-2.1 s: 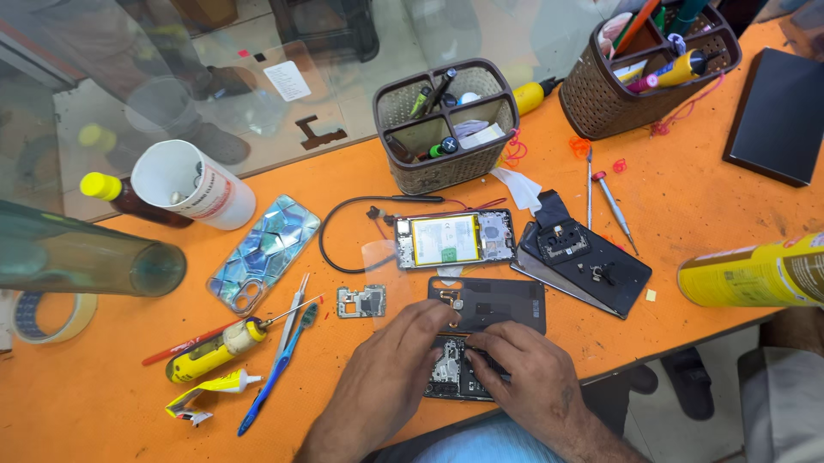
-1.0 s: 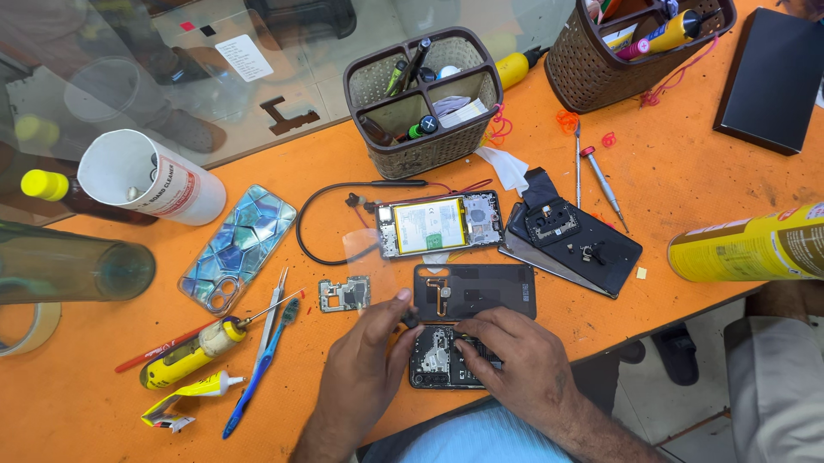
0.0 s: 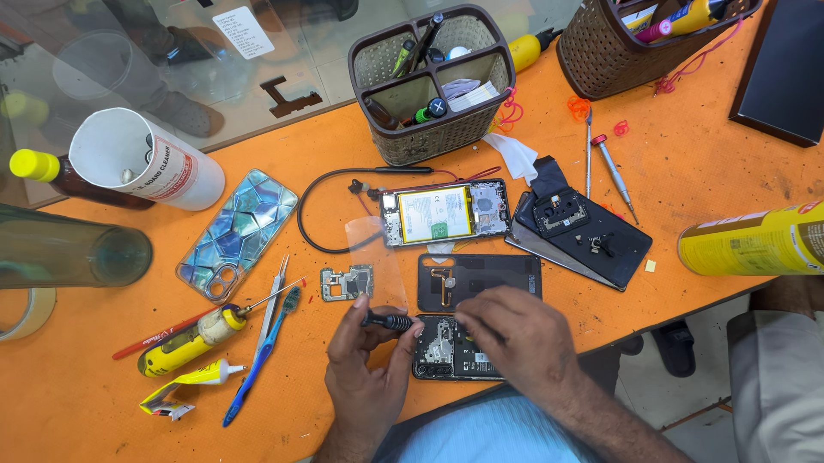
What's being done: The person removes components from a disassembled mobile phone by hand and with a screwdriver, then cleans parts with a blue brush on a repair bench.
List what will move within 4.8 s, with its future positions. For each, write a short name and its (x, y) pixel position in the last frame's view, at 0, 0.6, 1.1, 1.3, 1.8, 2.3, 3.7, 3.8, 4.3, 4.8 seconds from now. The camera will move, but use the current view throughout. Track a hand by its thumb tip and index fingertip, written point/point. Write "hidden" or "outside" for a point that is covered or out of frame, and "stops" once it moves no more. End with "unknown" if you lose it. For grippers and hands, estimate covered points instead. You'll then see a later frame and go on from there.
black precision screwdriver: (390, 322) (404, 332) (417, 341) (420, 338) (428, 330) (410, 322) (417, 330) stops
left hand: (412, 333)/(363, 302) (418, 356)/(421, 329) (429, 351)/(419, 318) (433, 337)/(422, 306) (434, 345)/(428, 313) (425, 333)/(399, 295) (426, 346)/(415, 305) (426, 329)/(404, 295) (426, 345)/(413, 303) (441, 340)/(391, 302)
right hand: (461, 321)/(466, 311) (476, 309)/(479, 293) (491, 311)/(491, 295) (491, 333)/(493, 318) (483, 348)/(484, 332) (482, 347)/(484, 332) (481, 350)/(482, 333) (481, 350)/(482, 332) (481, 351)/(482, 333) (462, 358)/(472, 336)

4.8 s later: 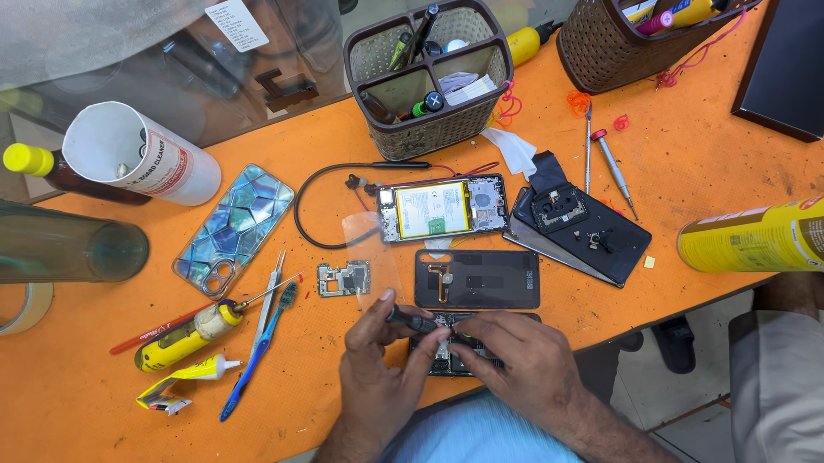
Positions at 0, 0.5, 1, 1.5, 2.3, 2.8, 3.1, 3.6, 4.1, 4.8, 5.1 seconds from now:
black precision screwdriver: (415, 322) (420, 336) hidden hidden hidden hidden hidden hidden hidden (426, 331) (397, 339)
left hand: (437, 336)/(386, 297) (441, 343)/(400, 315) (455, 375)/(466, 348) (463, 353)/(456, 330) (467, 350)/(465, 313) (461, 346)/(465, 307) (462, 343)/(451, 300) (457, 347)/(455, 305) (458, 370)/(472, 330) (446, 346)/(405, 308) (418, 347)/(373, 322)
right hand: (458, 353)/(469, 331) (481, 309)/(481, 294) (480, 304)/(480, 286) (483, 332)/(477, 315) (473, 344)/(468, 318) (470, 346)/(467, 320) (470, 352)/(464, 324) (471, 352)/(463, 321) (472, 355)/(467, 323) (466, 359)/(465, 328) (469, 331)/(471, 320)

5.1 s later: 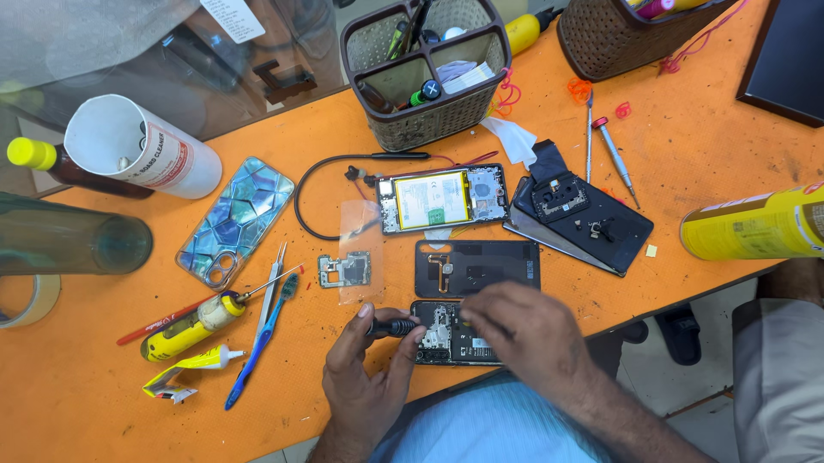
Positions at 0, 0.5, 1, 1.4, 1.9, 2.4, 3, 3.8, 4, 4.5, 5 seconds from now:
black precision screwdriver: (394, 328) (396, 335) (411, 338) (415, 332) (414, 337) (414, 342) (407, 339) (398, 335) (395, 335) (392, 336) (407, 345)
left hand: (415, 336)/(370, 310) (413, 343)/(375, 320) (423, 353)/(409, 322) (428, 343)/(410, 305) (427, 358)/(427, 317) (430, 352)/(414, 315) (424, 344)/(415, 310) (419, 342)/(372, 313) (417, 343)/(376, 317) (414, 345)/(370, 321) (415, 357)/(406, 325)
right hand: (467, 320)/(469, 310) (483, 284)/(482, 269) (495, 289)/(494, 275) (467, 350)/(465, 332) (462, 352)/(458, 330) (459, 351)/(458, 330) (459, 353)/(456, 330) (457, 354)/(454, 332) (446, 355)/(445, 332) stops

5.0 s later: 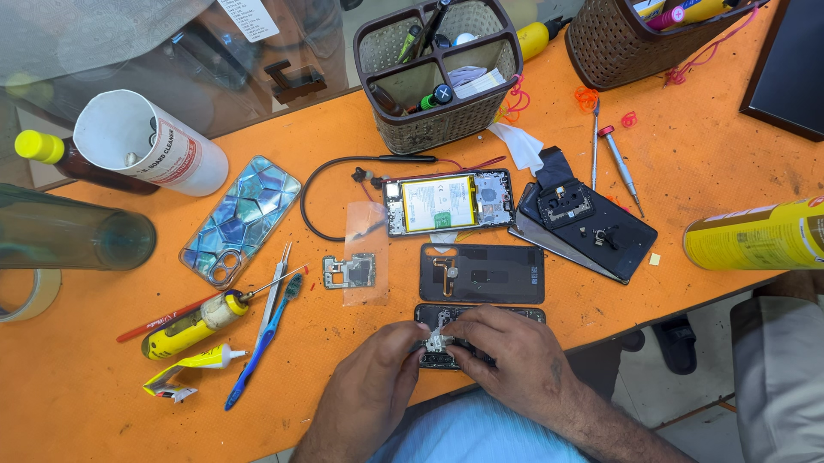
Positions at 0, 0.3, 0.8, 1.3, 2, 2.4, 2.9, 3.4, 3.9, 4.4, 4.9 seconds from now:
black precision screwdriver: (416, 346) (408, 341) (389, 345) (402, 345) (423, 348) (435, 349) (422, 343) (418, 341) (416, 342) (395, 343) (401, 346)
left hand: (422, 358)/(415, 326) (420, 353)/(403, 312) (417, 349)/(373, 315) (415, 353)/(397, 321) (425, 360)/(412, 335) (432, 370)/(432, 348) (421, 364)/(416, 329) (417, 360)/(416, 321) (422, 361)/(419, 321) (419, 349)/(388, 325) (431, 346)/(391, 324)
right hand: (449, 357)/(451, 334) (451, 358)/(450, 335) (457, 341)/(458, 326) (488, 302)/(485, 284) (476, 342)/(473, 326) (476, 344)/(474, 326) (474, 343)/(474, 324) (473, 342)/(472, 325) (473, 342)/(472, 325) (470, 347)/(471, 327) (458, 352)/(460, 338)

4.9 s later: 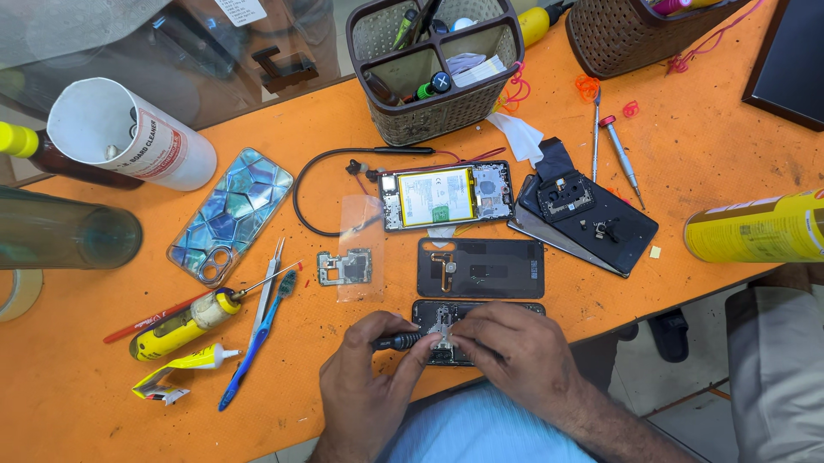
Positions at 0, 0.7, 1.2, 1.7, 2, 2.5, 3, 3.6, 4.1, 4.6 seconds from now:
black precision screwdriver: (399, 341) (388, 362) (393, 363) (398, 365) (401, 366) hidden hidden (388, 355) (356, 343) (358, 348)
left hand: (430, 340)/(388, 318) (417, 359)/(380, 333) (410, 407)/(419, 376) (424, 379)/(412, 365) (419, 369)/(399, 347) (421, 375)/(408, 355) (417, 402)/(422, 369) (406, 362)/(383, 337) (383, 349)/(356, 323) (384, 354)/(354, 323)
right hand: (457, 346)/(459, 331) (487, 293)/(493, 282) (486, 302)/(489, 289) (462, 355)/(457, 324) (465, 353)/(460, 323) (464, 354)/(458, 325) stops

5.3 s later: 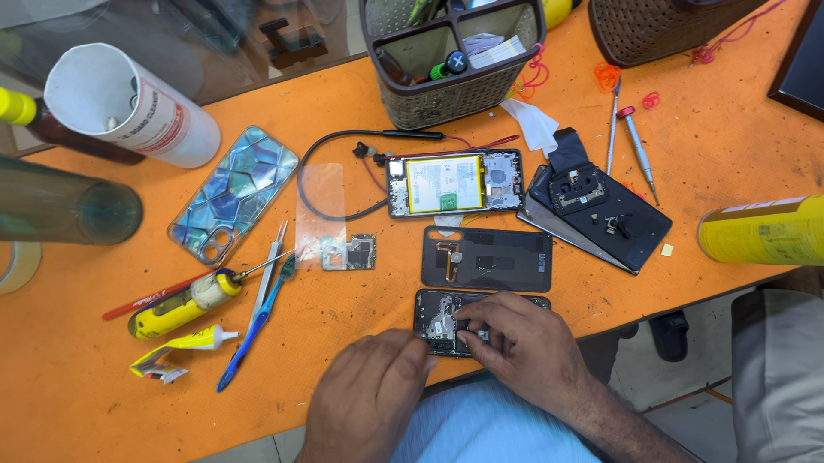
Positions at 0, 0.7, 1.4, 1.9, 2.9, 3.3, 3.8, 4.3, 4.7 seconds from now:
left hand: (431, 368)/(417, 346) (432, 361)/(417, 338) (413, 356)/(386, 324) (421, 342)/(386, 311) (429, 354)/(434, 324) (456, 356)/(449, 333) (459, 386)/(479, 354) (445, 359)/(446, 327) (439, 360)/(455, 331)
right hand: (464, 344)/(461, 316) (466, 346)/(462, 316) (466, 346)/(467, 320) (454, 359)/(459, 340) (503, 274)/(501, 260) (516, 275)/(515, 260) (505, 312)/(506, 296) (525, 304)/(525, 288) (554, 294)/(553, 277)

